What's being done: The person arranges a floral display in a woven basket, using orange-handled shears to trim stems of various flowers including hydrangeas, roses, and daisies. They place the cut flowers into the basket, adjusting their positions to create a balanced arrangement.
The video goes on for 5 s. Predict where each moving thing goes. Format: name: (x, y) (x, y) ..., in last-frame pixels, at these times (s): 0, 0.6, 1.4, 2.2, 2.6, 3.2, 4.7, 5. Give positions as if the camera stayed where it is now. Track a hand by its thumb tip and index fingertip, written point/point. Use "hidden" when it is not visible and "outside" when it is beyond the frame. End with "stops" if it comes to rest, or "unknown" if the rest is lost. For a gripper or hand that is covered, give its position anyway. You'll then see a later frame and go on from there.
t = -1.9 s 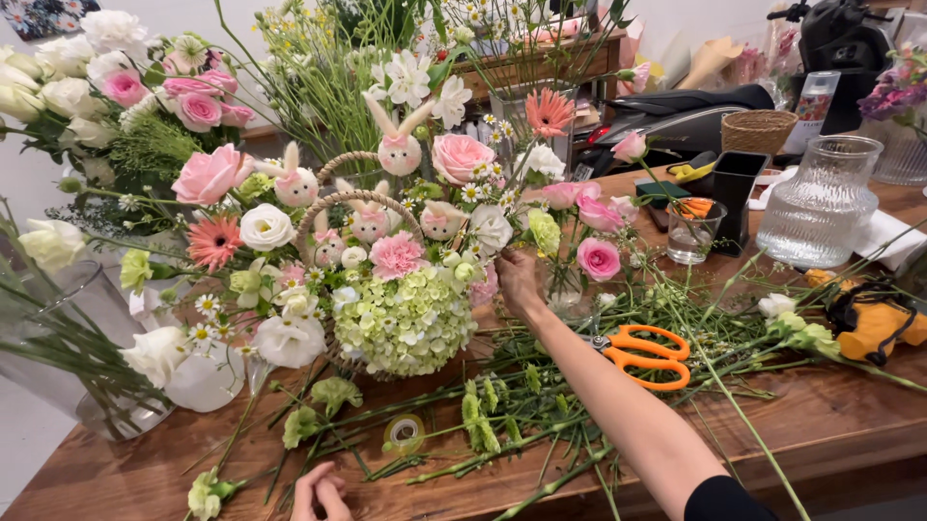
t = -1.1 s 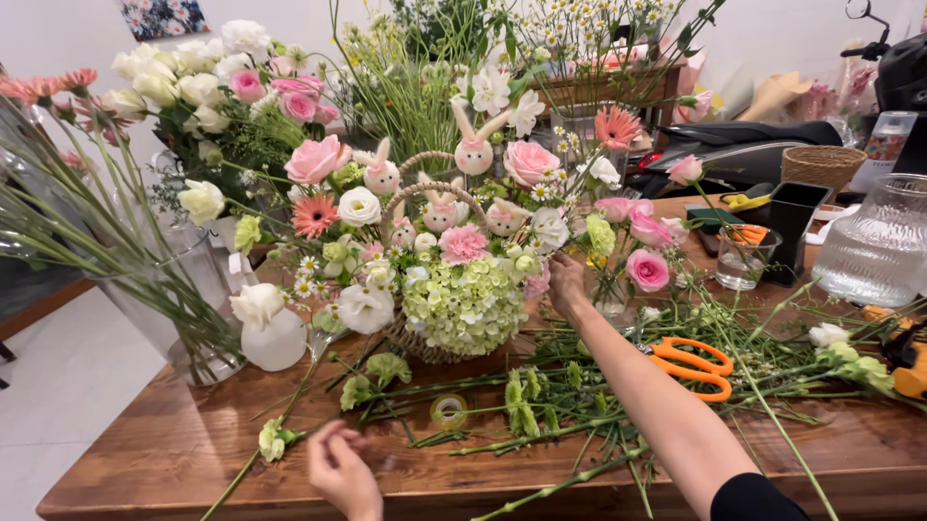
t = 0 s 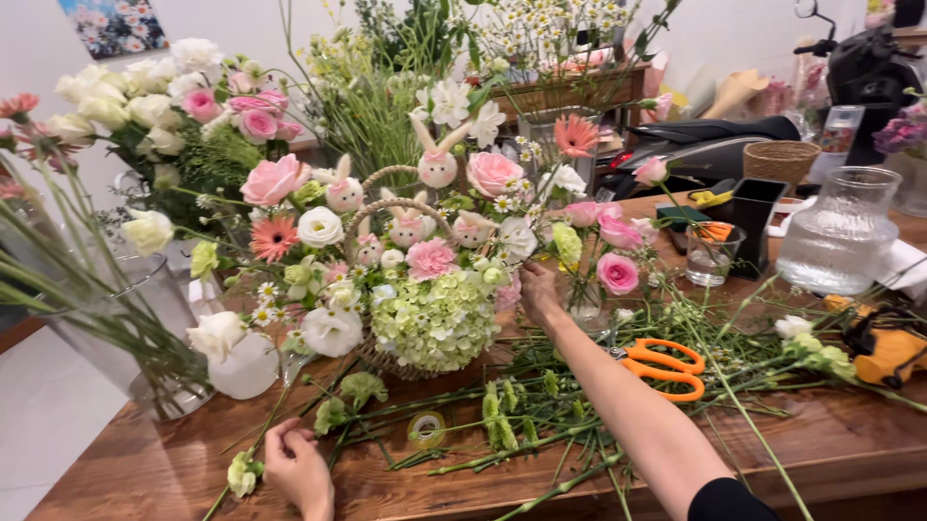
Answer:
white carnation stem: (562, 187) (560, 188) (561, 194) (557, 195) (556, 195) (546, 199) (824, 178) (809, 304)
left hand: (287, 432)/(299, 420) (289, 435)/(302, 425) (293, 438)/(304, 422) (291, 438)/(304, 428) (295, 437)/(306, 426) (295, 439)/(306, 427) (288, 449)/(293, 431) (358, 434)/(371, 418)
right hand: (511, 259)/(508, 251) (511, 264)/(506, 254) (502, 266)/(493, 258) (513, 270)/(494, 260) (516, 269)/(503, 274) (507, 270)/(494, 275) (741, 291)/(741, 299) (880, 436)/(872, 448)

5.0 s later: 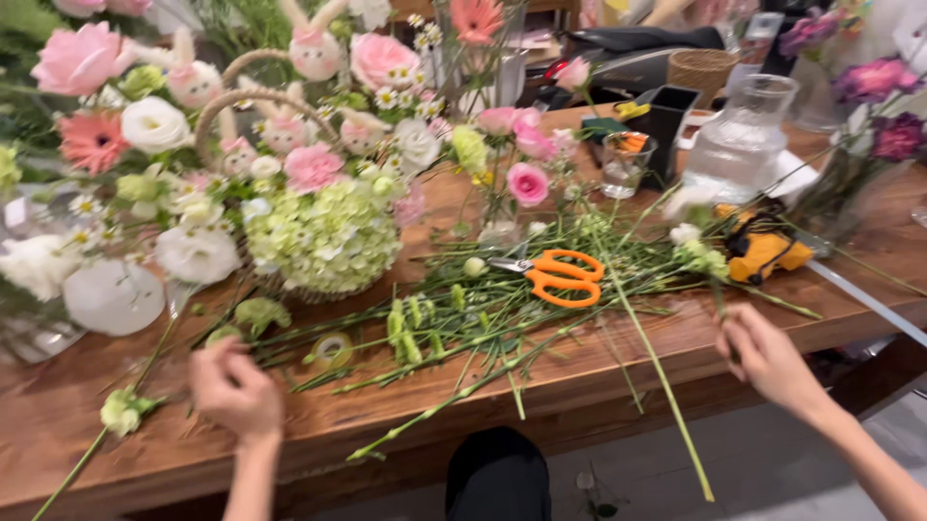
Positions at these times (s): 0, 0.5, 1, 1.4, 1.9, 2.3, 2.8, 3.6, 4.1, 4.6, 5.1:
orange-handled shears: (556, 276) (556, 276) (556, 276) (554, 277) (548, 267) (670, 238) (782, 283) (785, 280) (799, 287) (770, 288) (590, 289)
white carnation stem: (697, 211) (696, 188) (637, 206) stops
white carnation stem: hidden hidden hidden hidden hidden hidden hidden outside outside (648, 192) (433, 245)
left hand: (233, 358)/(247, 342) (574, 239)/(582, 237) (636, 221)/(642, 220) (593, 222)/(600, 227) (613, 182)/(614, 188) (618, 193)/(624, 191) (908, 219)/(923, 203) outside outside (690, 224)/(657, 177) (462, 262)/(416, 226)
right hand: (727, 324)/(720, 334) (738, 279)/(733, 275) (646, 271)/(651, 258) (570, 286)/(573, 279) (568, 275)/(548, 244) (680, 259)/(671, 223) (769, 268)/(793, 251) (763, 280)/(790, 257) (750, 286)/(753, 288) (735, 284)/(759, 276) (579, 301)/(575, 264)

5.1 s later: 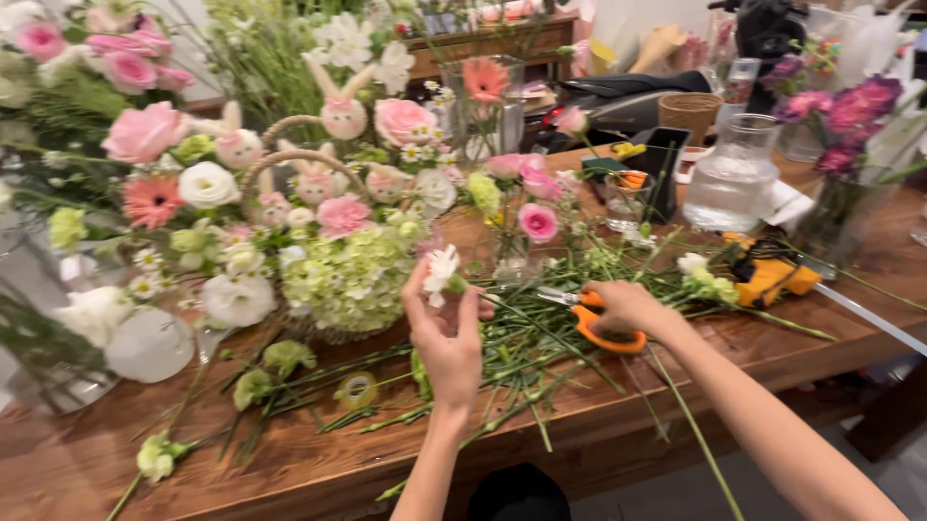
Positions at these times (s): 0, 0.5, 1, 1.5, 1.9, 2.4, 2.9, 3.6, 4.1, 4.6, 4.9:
orange-handled shears: (597, 318) (589, 331) (589, 331) (589, 331) (589, 331) (589, 331) (600, 328) (600, 339) (581, 353) (575, 333) (586, 331)
white carnation stem: (446, 279) (527, 269) (562, 278) (572, 295) (552, 270) (534, 252) (366, 370) (359, 394) (372, 389) (385, 319) (486, 202)
left hand: (473, 294)/(430, 262) (529, 278)/(519, 262) (556, 322)/(556, 297) (589, 285)/(594, 261) (549, 248)/(559, 228) (586, 340)/(575, 307) (457, 340)/(468, 334) (434, 340)/(441, 338) (450, 339)/(456, 337) (465, 321)/(479, 328) (517, 277)/(523, 288)
right hand: (587, 332)/(581, 296) (538, 294)/(522, 287) (568, 297)/(550, 281) (570, 304)/(559, 304) (553, 287)/(542, 280) (539, 271)/(525, 265) (612, 338)/(600, 298) (572, 322)/(566, 341) (559, 315)/(550, 358) (564, 336)/(569, 309) (526, 335)/(515, 323)

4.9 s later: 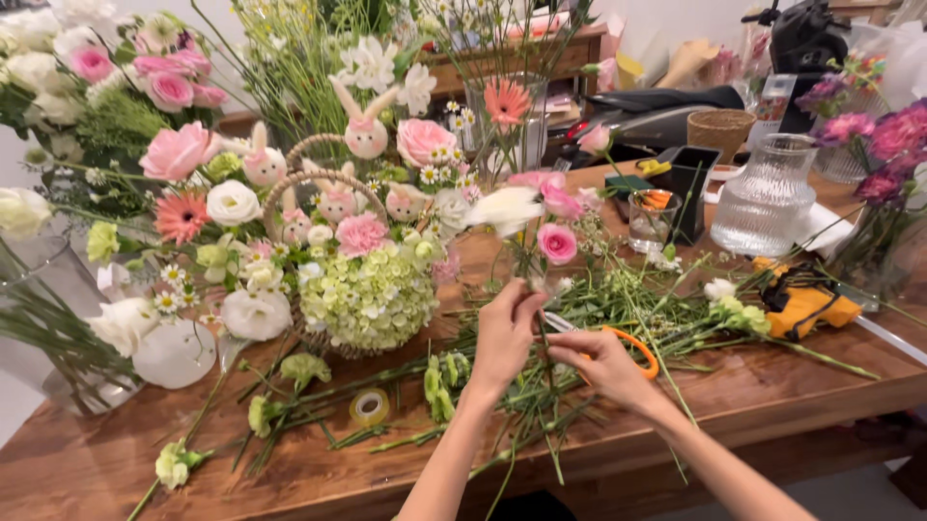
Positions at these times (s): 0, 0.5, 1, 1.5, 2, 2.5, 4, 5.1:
white carnation stem: (511, 220) (582, 143) (522, 151) (503, 150) (520, 159) (503, 164) (496, 157) (496, 154)
left hand: (540, 295)/(546, 306) (451, 379)/(458, 361) (291, 414)/(290, 399) (216, 417)/(220, 409) (221, 417)/(225, 409) (219, 414)/(222, 408) (223, 412)/(227, 403) (229, 412)/(238, 407)
right hand: (549, 352)/(537, 340) (505, 236)/(514, 229) (456, 234)/(463, 225) (444, 234)/(450, 225) (447, 238)/(462, 232) (453, 260)/(452, 240) (442, 252)/(445, 241) (447, 253)/(449, 237)

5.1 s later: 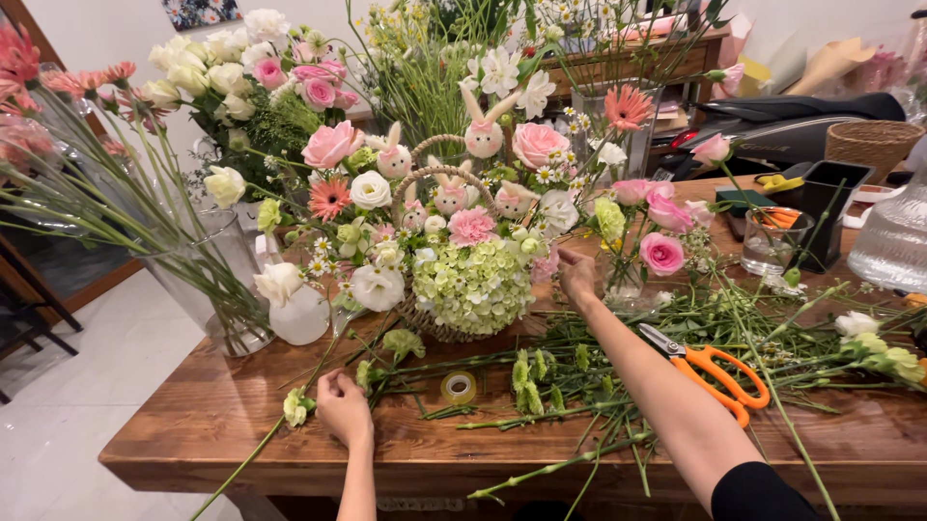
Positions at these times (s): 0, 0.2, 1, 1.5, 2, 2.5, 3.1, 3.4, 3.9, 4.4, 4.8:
orange-handled shears: (714, 375) (714, 375) (714, 375) (714, 375) (714, 375) (714, 375) (703, 372) (703, 378) (695, 378) (698, 374) (699, 371)
white carnation stem: (608, 159) (606, 158) (606, 158) (628, 162) (655, 158) (705, 178) (748, 182) (721, 171) (715, 176) (702, 174) (703, 173)
left hand: (338, 376)/(346, 373) (338, 377)/(346, 374) (339, 371)/(343, 367) (337, 374)/(342, 369) (377, 372)/(381, 362) (684, 305)/(667, 314) (701, 292)/(690, 301) (694, 285)/(685, 296) (698, 285)/(690, 297) (697, 279)/(688, 294) (694, 277)/(687, 290)
right hand: (546, 255)/(549, 240) (547, 253)/(550, 239) (545, 247)/(546, 237) (556, 245)/(560, 238) (587, 260)/(587, 252) (655, 329)/(646, 315) (711, 395)/(695, 353) (698, 394)/(693, 360) (677, 390)/(685, 361) (678, 386)/(688, 357) (678, 380)/(686, 354)

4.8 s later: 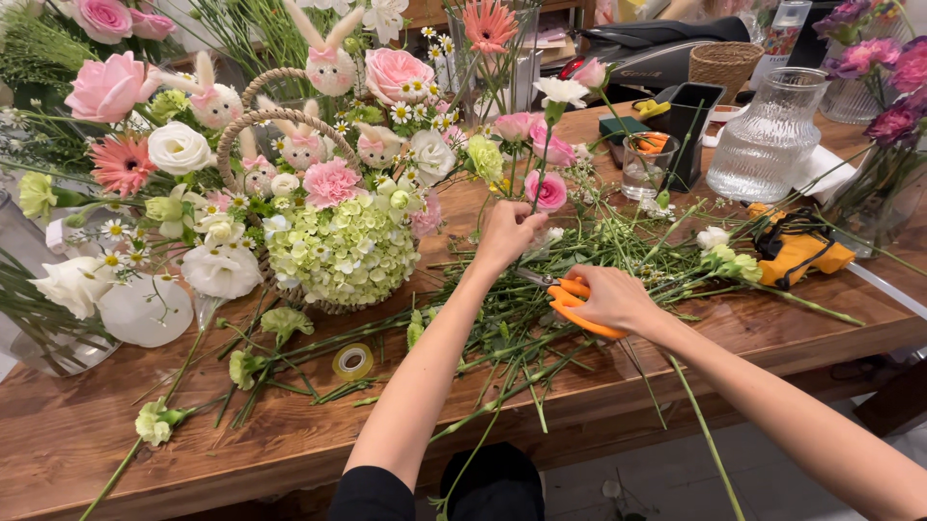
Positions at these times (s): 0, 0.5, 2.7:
orange-handled shears: (574, 301) (555, 295) (559, 293)
white carnation stem: (559, 100) (573, 107) (495, 79)
left hand: (560, 211)/(555, 225) (560, 209)/(553, 228) (207, 393)/(231, 392)
right hand: (553, 314)/(561, 287) (542, 305)/(545, 263) (434, 196)/(428, 195)

